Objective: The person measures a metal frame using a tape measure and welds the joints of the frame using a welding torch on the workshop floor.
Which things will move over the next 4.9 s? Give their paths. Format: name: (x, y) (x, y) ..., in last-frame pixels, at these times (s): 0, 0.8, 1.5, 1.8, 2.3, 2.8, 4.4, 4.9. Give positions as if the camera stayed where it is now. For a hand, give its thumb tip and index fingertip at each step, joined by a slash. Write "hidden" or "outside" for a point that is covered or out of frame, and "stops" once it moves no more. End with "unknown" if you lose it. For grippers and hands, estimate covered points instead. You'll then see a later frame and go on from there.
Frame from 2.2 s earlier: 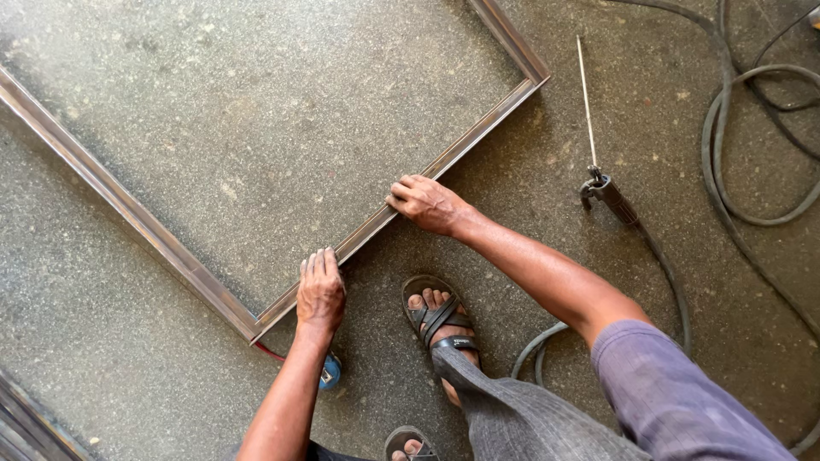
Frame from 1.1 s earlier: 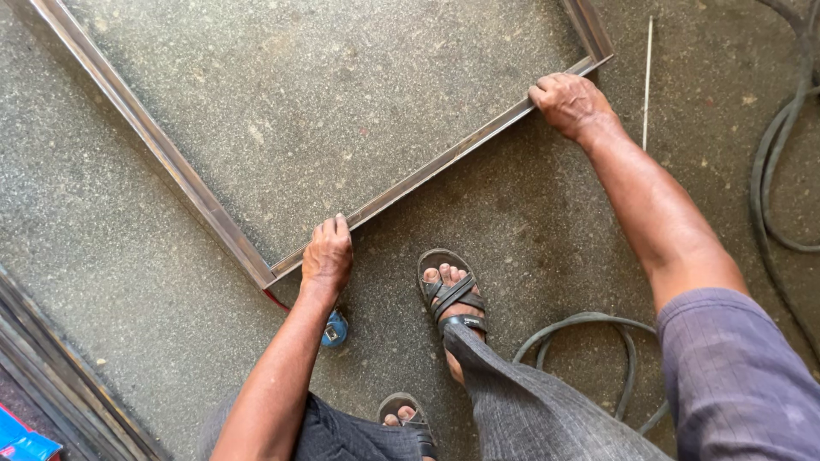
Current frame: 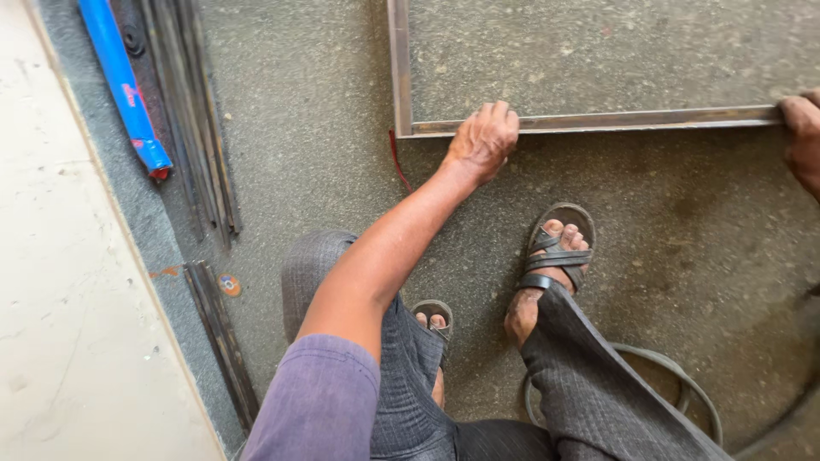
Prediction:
rectangular steel angle frame: (615, 122) (634, 123) (660, 118) (618, 119) (618, 119) (618, 119) (618, 119) (602, 133)
blue tape measure: (430, 218) (430, 218) (430, 218) (430, 218) (495, 230) (318, 222) (419, 239) (427, 244)
left hand: (498, 140)/(503, 127) (483, 134)/(496, 124) (486, 130)/(494, 123) (466, 204)/(476, 178) (505, 247)/(496, 194) (324, 223)/(321, 218) (419, 223)/(413, 226) (432, 229)/(411, 229)
right hand: (789, 118)/(782, 115) outside outside (682, 142)/(689, 127) (492, 208)/(489, 210) outside unknown

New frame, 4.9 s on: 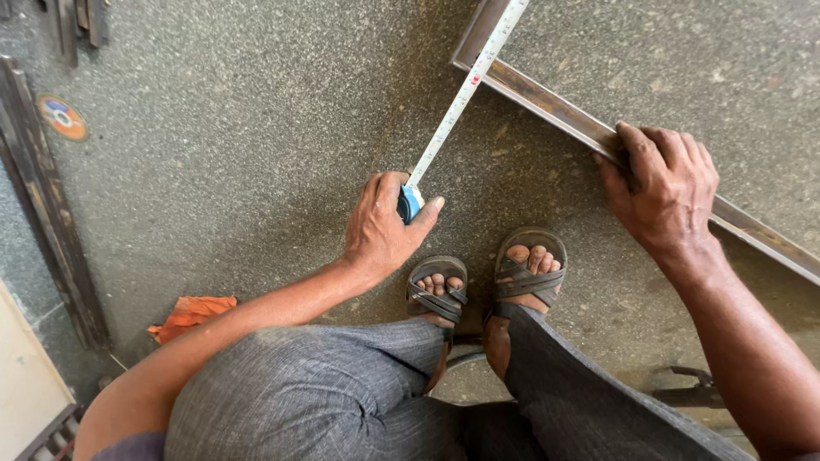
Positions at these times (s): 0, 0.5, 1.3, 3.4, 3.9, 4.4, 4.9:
rectangular steel angle frame: (653, 173) (659, 171) (718, 209) (746, 221) (703, 199) stops
blue tape measure: (409, 204) (409, 204) (421, 210) (344, 210) stops
welding electrode holder with rod: (692, 391) (692, 391) (692, 391) outside (704, 368) (670, 345) (670, 342)
left hand: (439, 207)/(407, 188) (438, 208)/(408, 192) (438, 212)/(430, 197) (606, 145)/(637, 116) (597, 138)/(620, 110) stops
right hand: (602, 161)/(627, 130) (604, 160)/(623, 131) (603, 96)/(616, 51) outside (629, 379)/(777, 341) (613, 367)/(728, 314) (615, 371)/(728, 312)

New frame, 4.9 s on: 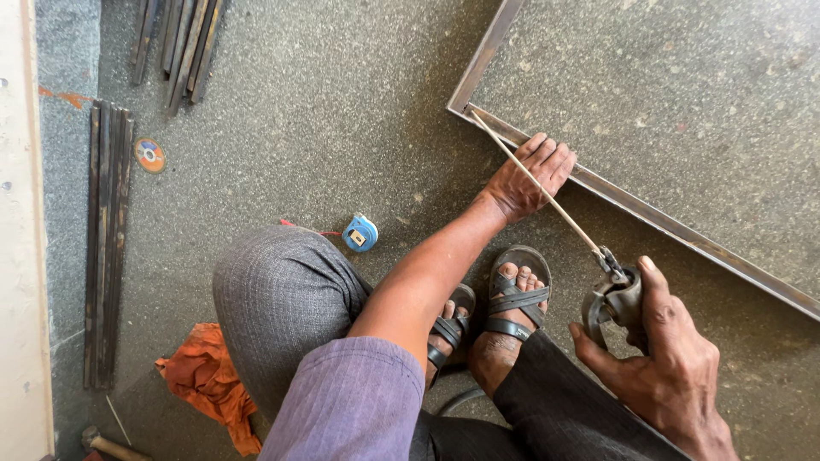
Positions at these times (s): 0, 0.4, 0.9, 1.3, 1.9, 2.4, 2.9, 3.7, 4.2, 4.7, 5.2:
welding electrode holder with rod: (621, 305) (625, 306) (611, 299) (611, 299) (628, 305) (617, 309) (608, 300) (613, 296) (593, 305) (592, 305) (596, 310)
right hand: (582, 335)/(650, 262) (584, 332)/(651, 261) (571, 326)/(633, 253) (570, 325)/(632, 252) (581, 329)/(651, 259) (575, 329)/(639, 262) (569, 326)/(630, 252) (570, 317)/(617, 261) (566, 325)/(615, 265) stops

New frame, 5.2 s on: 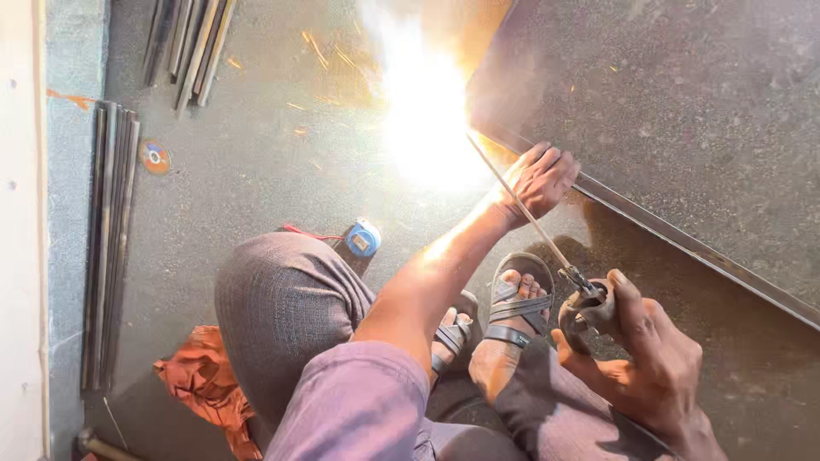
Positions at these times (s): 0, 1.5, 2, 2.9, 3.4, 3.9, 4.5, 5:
rectangular steel angle frame: (641, 216) (642, 217) (641, 219) (643, 228) (646, 225) (661, 241) (659, 232) (685, 252)
welding electrode holder with rod: (594, 314) (589, 306) (619, 307) (766, 453) (750, 448) outside outside outside
left hand: (554, 183)/(568, 162) (552, 185)/(569, 161) (560, 181)/(573, 158) (561, 177)/(556, 178) (622, 206)/(616, 199) (742, 277)/(736, 269) (744, 282)/(739, 271) (752, 290)/(754, 281)
right hand: (560, 333)/(614, 267) (547, 320)/(602, 257) (579, 317)/(650, 264) (740, 445)/outside (730, 456)/outside outside (793, 456)/outside outside

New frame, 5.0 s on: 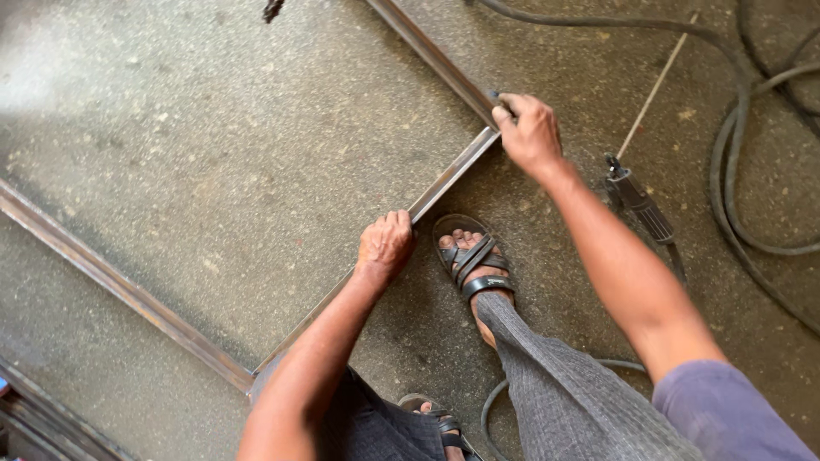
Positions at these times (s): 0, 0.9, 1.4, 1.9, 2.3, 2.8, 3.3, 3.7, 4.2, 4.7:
rectangular steel angle frame: (382, 251) (380, 252) (390, 236) (377, 250) (377, 250) (377, 250) (377, 250) (377, 250) (377, 250) (382, 244)
blue tape measure: hidden hidden hidden hidden hidden (257, 336) (564, 279) (502, 255) (405, 214) (389, 203)
left hand: (407, 226)/(401, 223) (400, 225)/(398, 221) (351, 259)/(331, 243) (330, 445)/(287, 447) (350, 440)/(323, 449) (303, 311)/(288, 294) (87, 133)/(93, 136) (245, 141)/(231, 149) (352, 225)/(340, 209) (378, 237)/(363, 222)
right hand: (498, 113)/(505, 98) (467, 122)/(495, 111) (471, 133)/(496, 106) (485, 219)/(494, 199) (382, 272)/(379, 248) (323, 349)/(295, 284) (552, 277)/(548, 247) (501, 259)/(504, 238) (410, 210)/(418, 192) (394, 198)/(403, 186)

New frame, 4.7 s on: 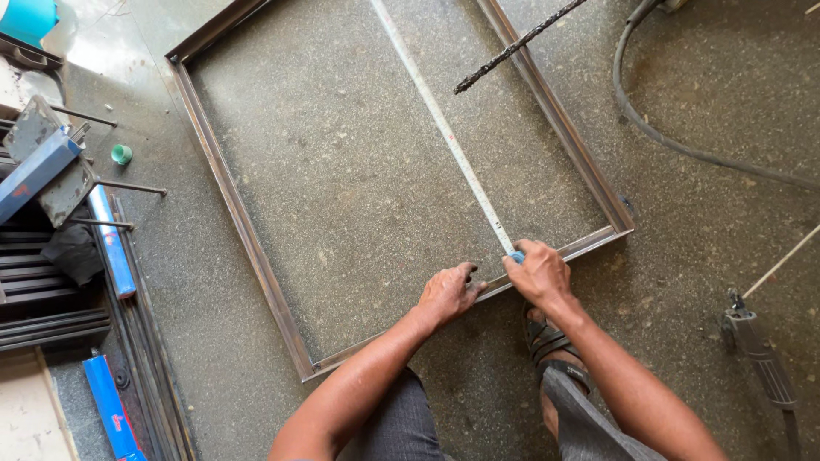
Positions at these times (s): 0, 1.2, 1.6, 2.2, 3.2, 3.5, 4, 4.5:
blue tape measure: (518, 257) (646, 292) (648, 294) (650, 293) (601, 262) (579, 249) (563, 244) (540, 253)
left hand: (486, 286)/(474, 269) (542, 285)/(530, 265) (540, 288)/(534, 263) (540, 288)/(539, 262) (541, 284)/(536, 265) (540, 282)/(533, 270) (533, 278)/(530, 270) (543, 311)/(522, 269)
right hand: (509, 258)/(518, 251) (631, 286)/(644, 287) (633, 292)/(644, 291) (632, 293)/(645, 289) (592, 259)/(601, 257) (570, 249)/(584, 250) (549, 241)/(557, 228) (528, 254)/(531, 246)

